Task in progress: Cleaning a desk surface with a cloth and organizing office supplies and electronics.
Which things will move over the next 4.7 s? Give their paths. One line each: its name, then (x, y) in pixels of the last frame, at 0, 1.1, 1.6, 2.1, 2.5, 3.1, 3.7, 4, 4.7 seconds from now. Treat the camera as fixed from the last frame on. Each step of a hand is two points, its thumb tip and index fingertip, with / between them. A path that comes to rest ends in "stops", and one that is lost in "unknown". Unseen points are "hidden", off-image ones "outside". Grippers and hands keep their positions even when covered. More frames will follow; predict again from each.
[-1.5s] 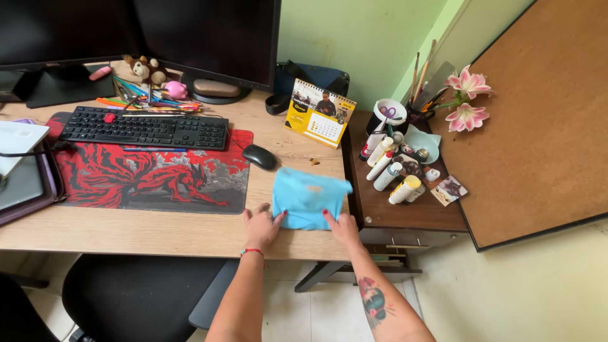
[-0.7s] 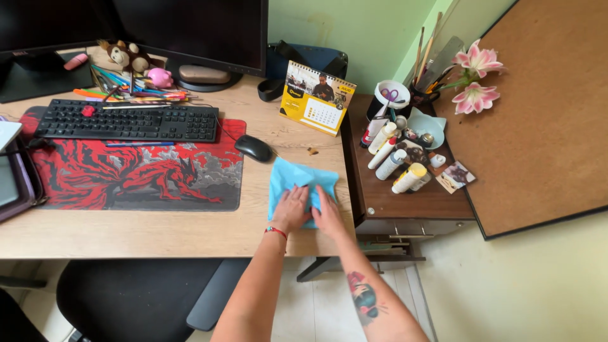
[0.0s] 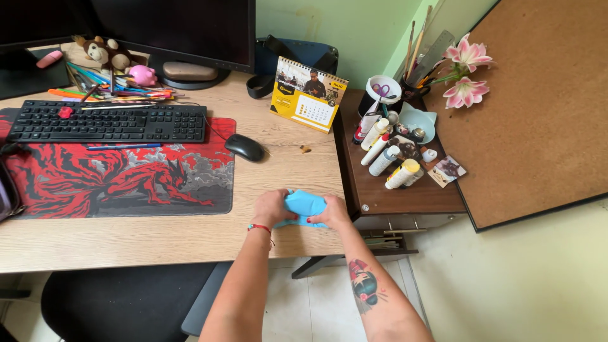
light blue cloth: (305, 206) (382, 185) (411, 212) (392, 211) (388, 213) (396, 239) (398, 236) (378, 229) (386, 228)
dark wooden drawer with metal handle: (406, 223) (406, 223) (406, 223) (400, 222) (402, 226) (413, 260) (438, 272) stops
left hand: (295, 221)/(287, 198) (379, 186)/(375, 177) (401, 218)/(395, 210) (382, 216)/(374, 210) (379, 217)/(371, 211) (386, 239)/(378, 237) (382, 239)/(377, 237) (365, 232)/(363, 233) (371, 243)/(373, 225)
right hand: (309, 221)/(319, 204) (384, 191)/(386, 180) (423, 224)/(408, 220) (375, 236)/(388, 221) (379, 251)/(388, 231) (392, 290)/(397, 274) (393, 257)/(401, 233) (377, 248)/(377, 230) (377, 237)/(378, 223)

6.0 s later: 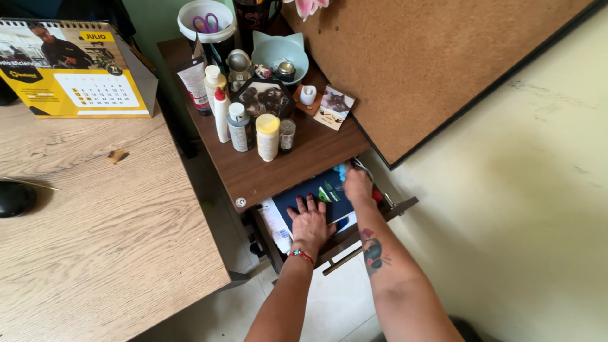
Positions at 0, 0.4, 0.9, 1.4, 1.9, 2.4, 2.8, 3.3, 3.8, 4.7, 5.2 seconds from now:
light blue cloth: (340, 171) (341, 167) (355, 168) (355, 168) hidden hidden hidden hidden hidden hidden hidden
dark wooden drawer with metal handle: (346, 239) (346, 239) (346, 239) (339, 226) (324, 198) (318, 188) (314, 194) stops
thin wooden stick: (33, 183) (33, 183) (33, 183) (33, 183) (33, 183) hidden hidden hidden hidden hidden outside
left hand: (335, 227)/(319, 201) (334, 226)/(318, 198) (344, 230)/(327, 211) (337, 239)/(322, 196) (309, 197)/(302, 172) (301, 187)/(300, 172) (228, 202)/(231, 181) (56, 300)/outside (67, 266)/(17, 239) (30, 270)/(19, 255) outside
right hand: (348, 176)/(346, 165) (347, 170)/(350, 159) (349, 204)/(360, 189) (331, 207)/(354, 176) (318, 200)/(328, 153) (311, 181)/(325, 148) (274, 185)/(275, 166) (93, 251)/(83, 232) (77, 191)/(83, 176) (76, 227)/(76, 225) outside

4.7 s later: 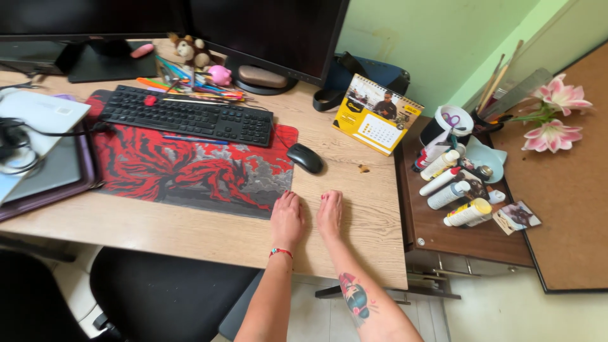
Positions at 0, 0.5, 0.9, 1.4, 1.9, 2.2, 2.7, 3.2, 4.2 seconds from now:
thin wooden stick: hidden (258, 198) (255, 200) (258, 193) (278, 208) (313, 211) (344, 282) outside hidden
left hand: (300, 206)/(297, 195) (248, 205)/(248, 189) (253, 205)/(253, 198) (254, 202)/(240, 184) (273, 216)/(267, 203) (316, 210)/(322, 201) (336, 241)/(337, 229) outside/(327, 339) unknown
right hand: (324, 197)/(325, 196) (275, 196)/(275, 193) (271, 201)/(271, 197) (278, 201)/(278, 196) (292, 218)/(292, 216) (323, 223)/(314, 216) (392, 248)/(355, 251) outside unknown

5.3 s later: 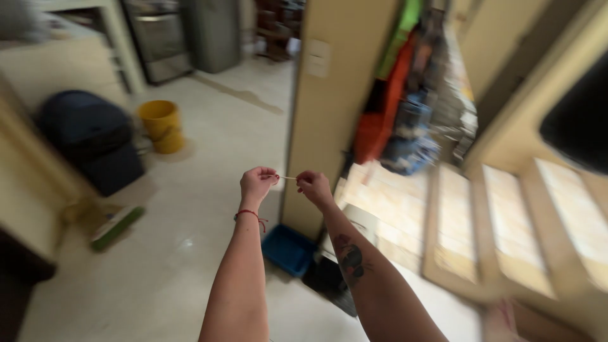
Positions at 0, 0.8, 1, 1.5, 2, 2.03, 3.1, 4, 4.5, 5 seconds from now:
thin wooden stick: (288, 178) (192, 112) (184, 100) (173, 65) (152, 56) (149, 55) (104, 99) hidden hidden hidden
left hand: (277, 176)/(274, 174) (184, 115)/(184, 114) (177, 103)/(176, 102) (166, 66)/(165, 66) (144, 55)/(142, 55) (142, 55)/(140, 55) (102, 108)/(89, 104) (114, 90)/(103, 81) (139, 41)/(132, 29) (170, 17)/(165, 1)
right hand: (300, 181)/(297, 179) (202, 110)/(201, 111) (193, 99)/(193, 100) (181, 64)/(182, 65) (160, 54)/(160, 55) (157, 53)/(157, 54) (113, 96)/(113, 97) (111, 86)/(105, 79) (142, 45)/(138, 32) (173, 16)/(169, 2)

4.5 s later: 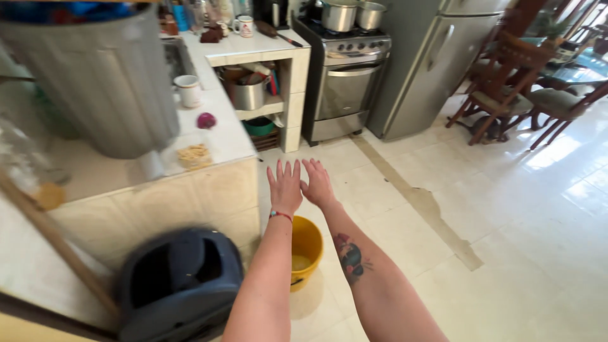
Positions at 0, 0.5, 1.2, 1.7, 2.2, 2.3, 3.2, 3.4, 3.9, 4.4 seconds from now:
left hand: (297, 183)/(296, 160) (373, 145)/(377, 117) (343, 71)/(344, 45) (305, 41)/(302, 21) (268, 23)/(265, 7) (261, 14)/outside outside stops
right hand: (301, 183)/(304, 160) (378, 143)/(383, 116) (350, 83)/(350, 60) (307, 48)/(305, 30) (268, 27)/(266, 12) (262, 20)/(259, 5) outside outside outside outside

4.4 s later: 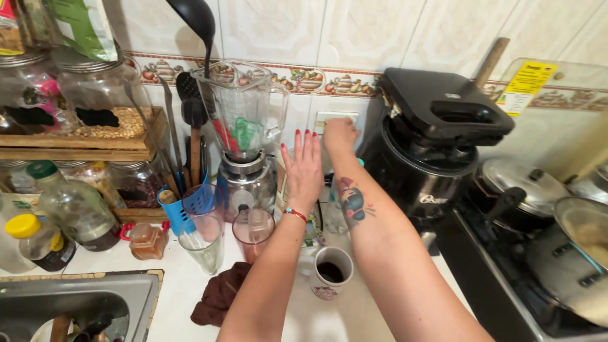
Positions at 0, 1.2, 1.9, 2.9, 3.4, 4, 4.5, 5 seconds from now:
left hand: (314, 163)/(313, 134) (593, 312)/outside unknown
right hand: (330, 127)/(336, 126) (605, 311)/outside unknown

